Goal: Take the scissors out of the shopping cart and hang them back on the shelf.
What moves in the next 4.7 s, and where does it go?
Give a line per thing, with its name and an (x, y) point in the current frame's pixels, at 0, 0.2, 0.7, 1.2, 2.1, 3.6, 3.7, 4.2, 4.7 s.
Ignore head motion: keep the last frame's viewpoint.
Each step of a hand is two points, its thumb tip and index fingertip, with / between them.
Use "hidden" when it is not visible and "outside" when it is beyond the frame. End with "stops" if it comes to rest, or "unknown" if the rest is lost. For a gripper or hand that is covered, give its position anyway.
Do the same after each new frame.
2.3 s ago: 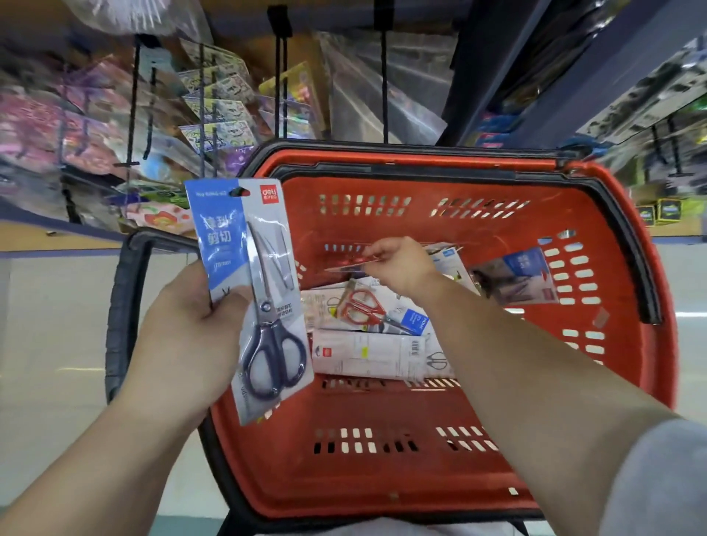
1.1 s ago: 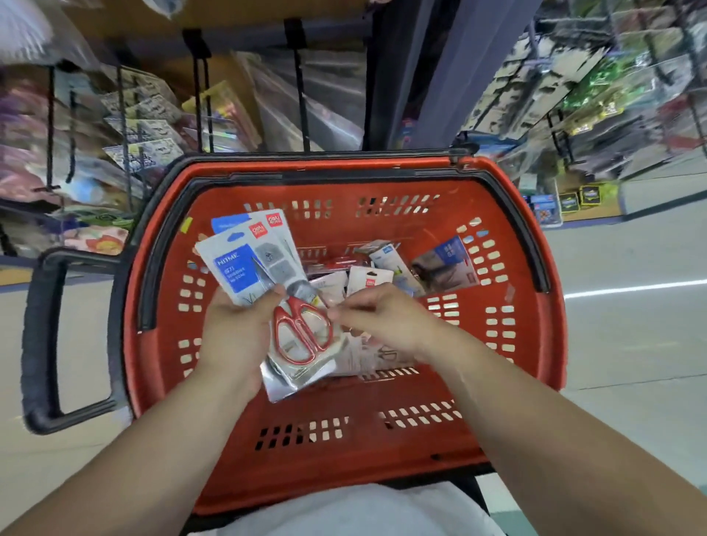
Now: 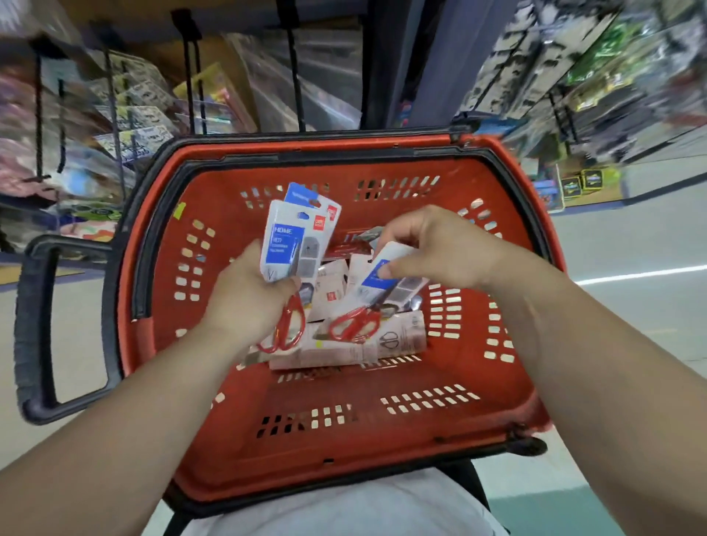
navy scissors in blue-white pack: (305, 249) (327, 253) (267, 255) (219, 266) (243, 233) hidden hidden hidden hidden
red scissors in white pack: (285, 285) (304, 291) (246, 272) (195, 290) hidden hidden hidden hidden hidden
red scissors in white pack: (372, 296) (361, 314) (277, 298) (243, 297) (267, 277) hidden hidden hidden hidden
red scissors in white pack: hidden hidden hidden hidden (324, 253) (230, 355) (241, 352) (270, 320) hidden
navy scissors in blue-white pack: hidden hidden hidden hidden hidden (318, 304) (309, 285) (326, 280) (258, 342)
left hand: (297, 278)/(293, 255) (320, 293)/(320, 269) (287, 300)/(278, 274) (250, 292)/(235, 272) (296, 256)/(292, 231) (260, 353)/(230, 332) (274, 347)/(241, 329) (312, 309)/(284, 285) (290, 335)/(249, 310)
right hand: (382, 276)/(380, 269) (359, 283)/(358, 274) (324, 222)/(335, 235) (350, 255)/(345, 256) (353, 274)/(329, 270) (360, 302)/(370, 299) (368, 297)/(380, 291) (350, 307)/(359, 272) (353, 278)/(338, 269)

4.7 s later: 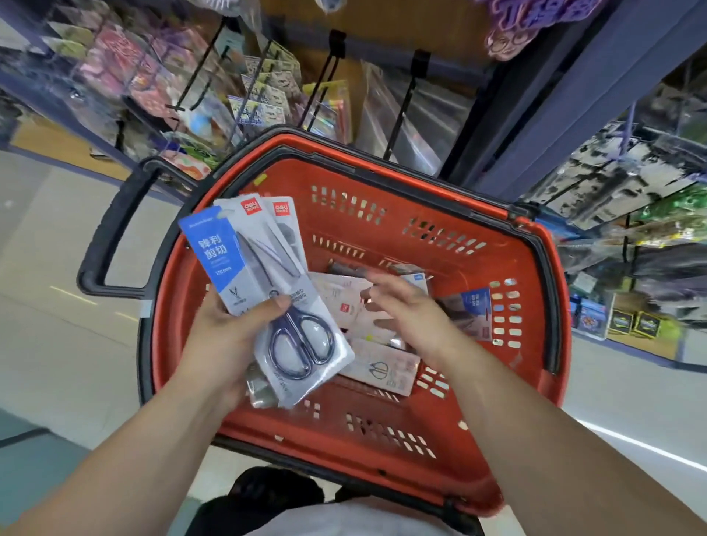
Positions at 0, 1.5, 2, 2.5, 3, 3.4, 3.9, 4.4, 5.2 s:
navy scissors in blue-white pack: (268, 301) (312, 306) (297, 302) hidden hidden hidden hidden hidden hidden
red scissors in white pack: hidden (352, 286) (339, 321) (290, 326) (206, 318) (200, 338) (230, 336) (169, 293) outside
pink scissors in pink pack: (373, 365) (347, 249) (335, 252) (255, 283) (153, 265) (137, 287) (174, 287) (74, 233) hidden
light blue children's scissors pack: hidden hidden hidden hidden (313, 339) (307, 340) (337, 323) (384, 273) outside
left hand: (295, 307)/(274, 274) (341, 297)/(332, 269) (343, 285)/(338, 265) (290, 303)/(287, 278) (199, 296)/(203, 290) (186, 319)/(190, 323) (217, 307)/(225, 316) (132, 251)/(162, 217) outside
right hand: (368, 293)/(360, 280) (380, 292)/(374, 290) (345, 321)/(359, 265) (313, 326)/(317, 265) (334, 342)/(341, 324) (337, 352)/(340, 340) (360, 323)/(362, 315) (378, 255)/(374, 268) outside

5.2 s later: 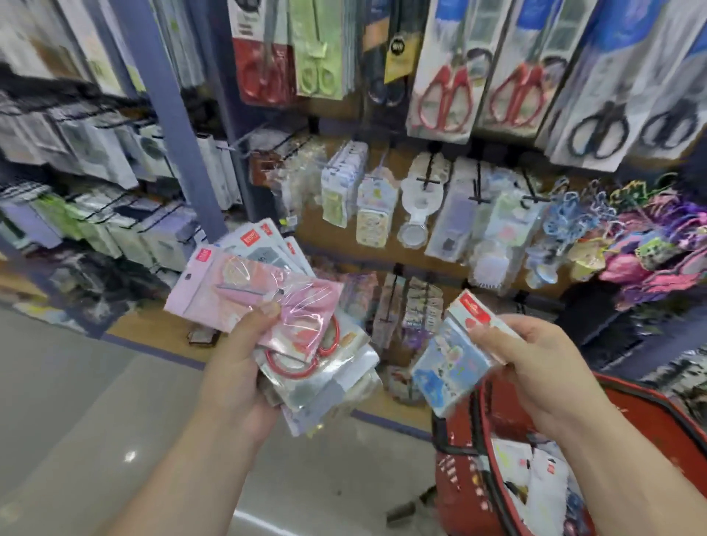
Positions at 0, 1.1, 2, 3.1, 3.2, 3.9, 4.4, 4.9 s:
red scissors in white pack: (293, 337) (191, 90) (219, 99) (225, 71) (218, 64) (225, 74) (223, 89) (202, 67)
pink scissors in pink pack: (256, 301) (155, 70) (203, 81) (254, 50) (273, 37) (307, 125) (305, 105) (321, 35)
light blue children's scissors pack: (460, 354) (308, 29) outside outside stops
left hand: (280, 309)/(297, 295) (169, 56)/(194, 80) (199, 68)/(223, 85) (237, 60)/(247, 48) (245, 73)/(253, 61) (250, 100)/(258, 83) (244, 107)/(255, 97) (223, 82)/(231, 68)
right hand: (471, 328)/(467, 333) outside outside (246, 61)/(263, 45) (262, 47)/(275, 41) (289, 72)/(307, 50) (298, 5)/(288, 20) outside

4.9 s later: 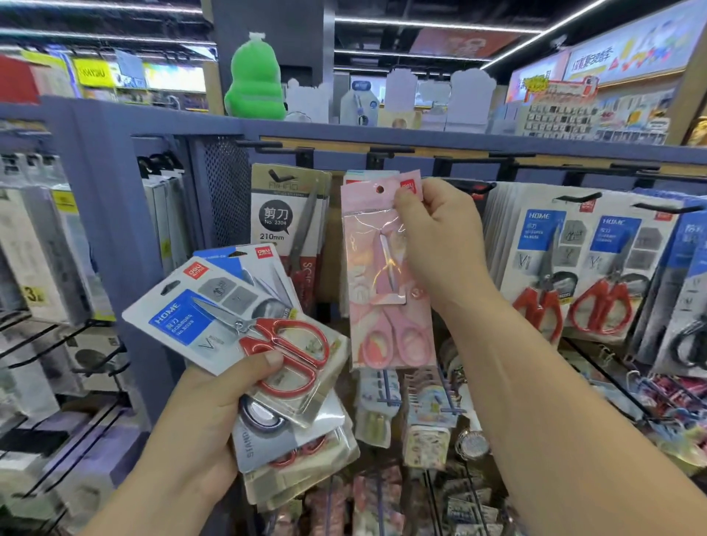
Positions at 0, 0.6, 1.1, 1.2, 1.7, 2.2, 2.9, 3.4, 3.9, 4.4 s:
navy scissors in blue-white pack: (276, 403) (260, 405) (287, 408) (295, 412) (274, 391) (256, 375) (327, 365) (543, 364) (564, 346) (566, 356)
red scissors in white pack: (241, 337) (225, 327) (254, 336) (259, 335) (272, 316) (277, 308) (490, 325) (660, 307) (668, 292) (630, 271)
pink scissors in pink pack: (387, 271) (386, 267) (375, 252) stops
left hand: (280, 362)/(276, 323) (264, 356)/(268, 317) (305, 363)/(292, 319) (296, 362)/(295, 317) (322, 389)/(304, 325) (285, 413)/(293, 336) (355, 450)/(342, 334) (556, 397)/(576, 360) (602, 382)/(586, 326) (603, 392)/(581, 339)
right hand: (403, 187)/(384, 201) (404, 185)/(397, 209) (288, 328)/(314, 279) (281, 350)/(306, 293) (307, 323)/(326, 298) (306, 316)/(309, 307) (530, 366)/(525, 346) (684, 349)/(697, 339) (686, 330)/(696, 326) (651, 314)/(669, 305)

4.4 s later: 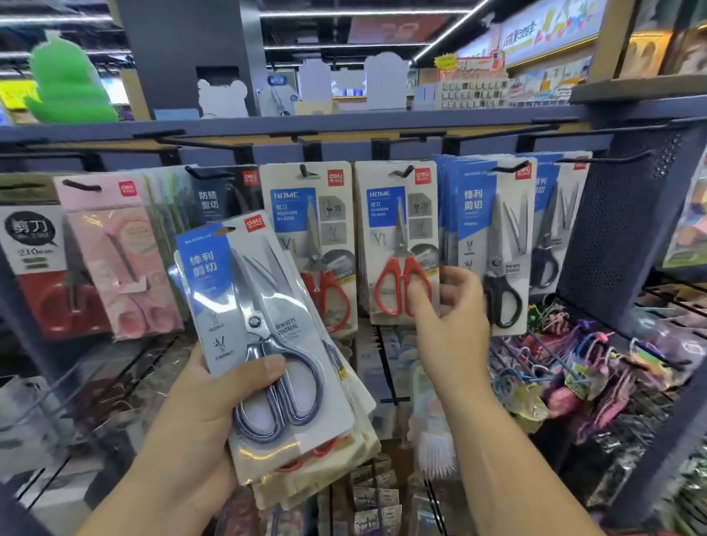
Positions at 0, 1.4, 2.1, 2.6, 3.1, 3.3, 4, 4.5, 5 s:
navy scissors in blue-white pack: hidden hidden hidden hidden hidden hidden (418, 300) (283, 313) (203, 299)
red scissors in white pack: hidden (423, 485) (504, 410) (523, 400) (502, 400) (493, 404) (497, 464) (391, 468) (319, 452)
red scissors in white pack: hidden hidden hidden hidden hidden hidden (456, 358) (336, 347) (283, 336)
red scissors in white pack: hidden (376, 349) (480, 295) (505, 282) (477, 280) (469, 285) (521, 285) (406, 279) (405, 260)
navy scissors in blue-white pack: (263, 343) (467, 332) (657, 278) (634, 260) (561, 231) (555, 226) stops
red scissors in white pack: (398, 241) (413, 198) (413, 198) (413, 198) (413, 198) (413, 198) (413, 198) (413, 198) hidden
left hand: (282, 376)/(286, 322) (410, 377)/(398, 334) (497, 317)/(477, 274) (516, 308)/(498, 267) (491, 304)/(475, 270) (481, 309)/(468, 275) (502, 368)/(475, 320) (364, 357)/(344, 325) (290, 347)/(282, 315)
right hand: (416, 282)/(439, 270) (478, 382)/(483, 361) (696, 319)/(662, 299) (670, 295)/(637, 282) (580, 259)/(580, 284) (575, 257)/(589, 260) (507, 330)/(518, 311) (405, 315)/(419, 309) (408, 308)/(420, 300)

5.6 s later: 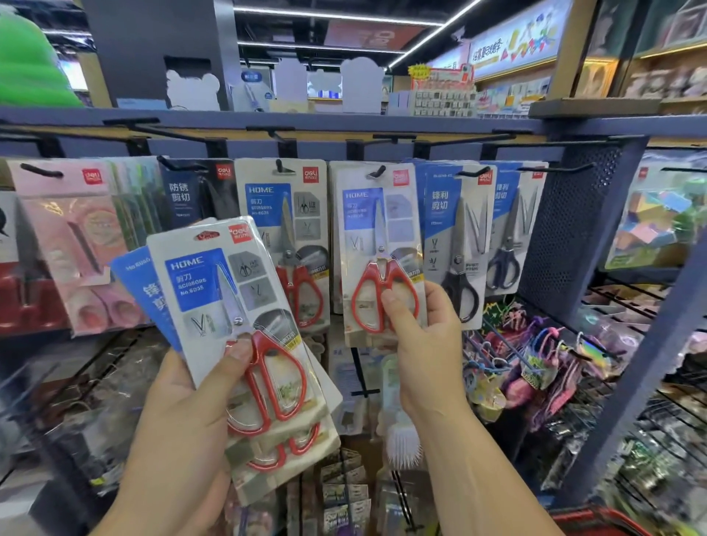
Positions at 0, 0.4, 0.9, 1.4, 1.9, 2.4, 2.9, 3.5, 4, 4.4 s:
navy scissors in blue-white pack: (149, 296) (121, 306) (185, 326) (239, 330) (197, 311) (188, 290) (191, 294) (280, 348) (263, 326) (272, 318)
red scissors in white pack: (282, 451) (263, 455) (290, 480) (295, 439) (270, 375) (266, 351) (270, 352) (384, 314) (401, 256) (380, 248)
red scissors in white pack: (237, 329) (212, 338) (264, 357) (334, 331) (382, 294) (378, 257) (375, 243) (375, 243) (375, 243) hidden
red scissors in white pack: (381, 254) (373, 241) (366, 242) (366, 242) (366, 242) hidden hidden hidden hidden hidden
left hand: (245, 344)/(241, 307) (222, 345)/(217, 314) (269, 367)/(270, 334) (292, 370)/(303, 337) (249, 349)/(259, 324) (241, 331)/(251, 304) (249, 334)/(256, 307) (272, 350)/(290, 324) (249, 329)/(269, 307) (256, 318)/(276, 297)
right hand: (385, 291)/(392, 291) (387, 272)/(385, 299) (273, 390)/(299, 336) (333, 352)/(347, 328) (385, 327)/(397, 305) (391, 274)/(394, 263) (376, 297)/(408, 278) (388, 330)/(395, 335) (410, 272)/(417, 264) (386, 264)/(389, 261)

